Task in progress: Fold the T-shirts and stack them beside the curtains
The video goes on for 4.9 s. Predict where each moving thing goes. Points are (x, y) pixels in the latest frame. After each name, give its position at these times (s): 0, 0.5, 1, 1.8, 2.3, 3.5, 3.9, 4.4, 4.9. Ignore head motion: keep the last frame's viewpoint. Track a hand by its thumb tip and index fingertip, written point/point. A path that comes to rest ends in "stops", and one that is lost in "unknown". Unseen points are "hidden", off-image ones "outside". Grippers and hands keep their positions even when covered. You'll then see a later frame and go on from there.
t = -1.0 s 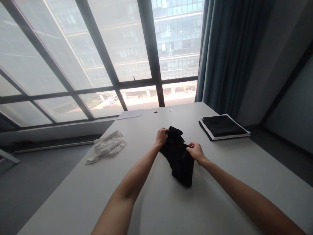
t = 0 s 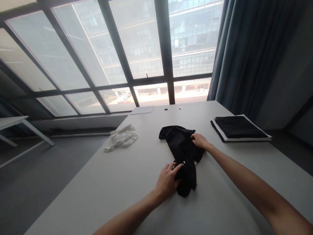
black T-shirt with white LIFE print: (182, 153) (178, 133) (180, 154) (180, 153) (179, 156) (179, 168) (180, 167) (179, 164) (179, 164)
left hand: (179, 182)/(183, 166) (159, 141)/(164, 137) (162, 184)/(170, 179) (156, 154)/(153, 148) (162, 161)/(161, 150) (156, 122)/(155, 118) (165, 139)/(164, 134) (167, 139)/(165, 134) (173, 162)/(174, 152)
right hand: (192, 140)/(190, 139) (202, 134)/(202, 132) (224, 167)/(220, 168) (218, 146)/(216, 141) (203, 155)/(204, 147) unknown

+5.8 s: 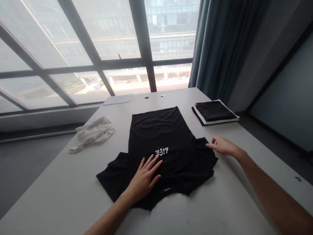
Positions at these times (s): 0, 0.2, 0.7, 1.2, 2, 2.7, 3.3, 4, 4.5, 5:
left hand: (160, 176)/(164, 162) (159, 176)/(163, 161) (159, 175)/(163, 161) (160, 179)/(167, 167) (176, 154)/(180, 149) (199, 133)/(198, 133) (201, 155)/(206, 147) (205, 193)/(216, 177) unknown
right hand: (207, 145)/(213, 147) (213, 156)/(215, 155) (223, 149)/(222, 150) (219, 153)/(216, 151) (218, 145)/(220, 147) (223, 149)/(225, 146) (216, 173)/(210, 168) (220, 159)/(214, 148) (212, 156)/(207, 145) (185, 157)/(179, 148)

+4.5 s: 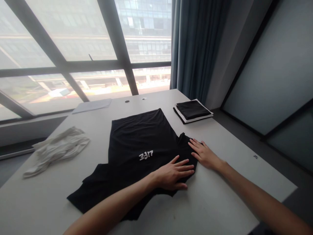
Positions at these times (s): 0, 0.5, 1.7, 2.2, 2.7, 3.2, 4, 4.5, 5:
black T-shirt with white LIFE print: (144, 155) (148, 157) (148, 157) (147, 158) (147, 159) (147, 159) (144, 162) (143, 166) (143, 166)
right hand: (193, 151)/(188, 142) (169, 156)/(162, 149) (155, 157)/(151, 148) (169, 184)/(170, 186) (164, 155)/(161, 156) (164, 150)/(160, 143) (178, 198)/(179, 205) (176, 162)/(170, 157) (169, 150)/(166, 145)

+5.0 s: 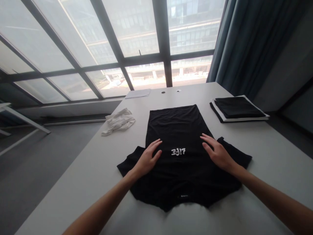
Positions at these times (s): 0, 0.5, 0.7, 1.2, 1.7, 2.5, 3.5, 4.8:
left hand: (162, 150)/(164, 142) (154, 117)/(158, 115) (151, 113)/(155, 110) (151, 109)/(154, 107) (152, 108)/(155, 106) (155, 113)/(159, 112) (161, 124)/(167, 121) (183, 170)/(187, 158)
right hand: (202, 143)/(199, 137) (200, 113)/(195, 112) (198, 108)/(192, 107) (195, 101)/(189, 101) (198, 99)/(191, 99) (187, 109)/(182, 109) (186, 123)/(181, 122) (185, 165)/(181, 152)

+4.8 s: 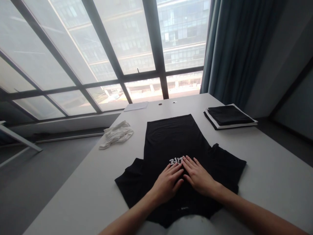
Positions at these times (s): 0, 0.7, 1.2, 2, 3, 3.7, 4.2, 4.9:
left hand: (182, 179)/(186, 166) (181, 178)/(182, 161) (181, 179)/(183, 162) (149, 152)/(149, 146) (141, 171)/(137, 161) (154, 151)/(151, 142) (161, 137)/(157, 131) (173, 129)/(169, 124)
right hand: (185, 175)/(180, 161) (184, 175)/(179, 161) (184, 178)/(178, 162) (189, 170)/(186, 157) stops

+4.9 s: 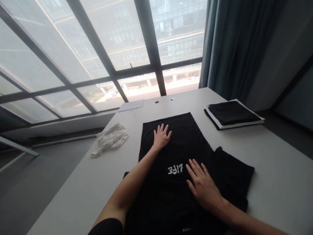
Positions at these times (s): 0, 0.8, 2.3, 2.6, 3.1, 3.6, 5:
left hand: (171, 132)/(167, 126) (200, 127)/(195, 122) (153, 140)/(151, 133) (165, 180)/(164, 165) (173, 205)/(175, 184) (168, 208)/(174, 197) (172, 231)/(182, 221)
right hand: (189, 180)/(185, 165) (187, 179)/(185, 164) (189, 179)/(185, 165) (188, 176)/(186, 163) (193, 184)/(188, 168) (198, 189)/(189, 174) (197, 203)/(186, 183)

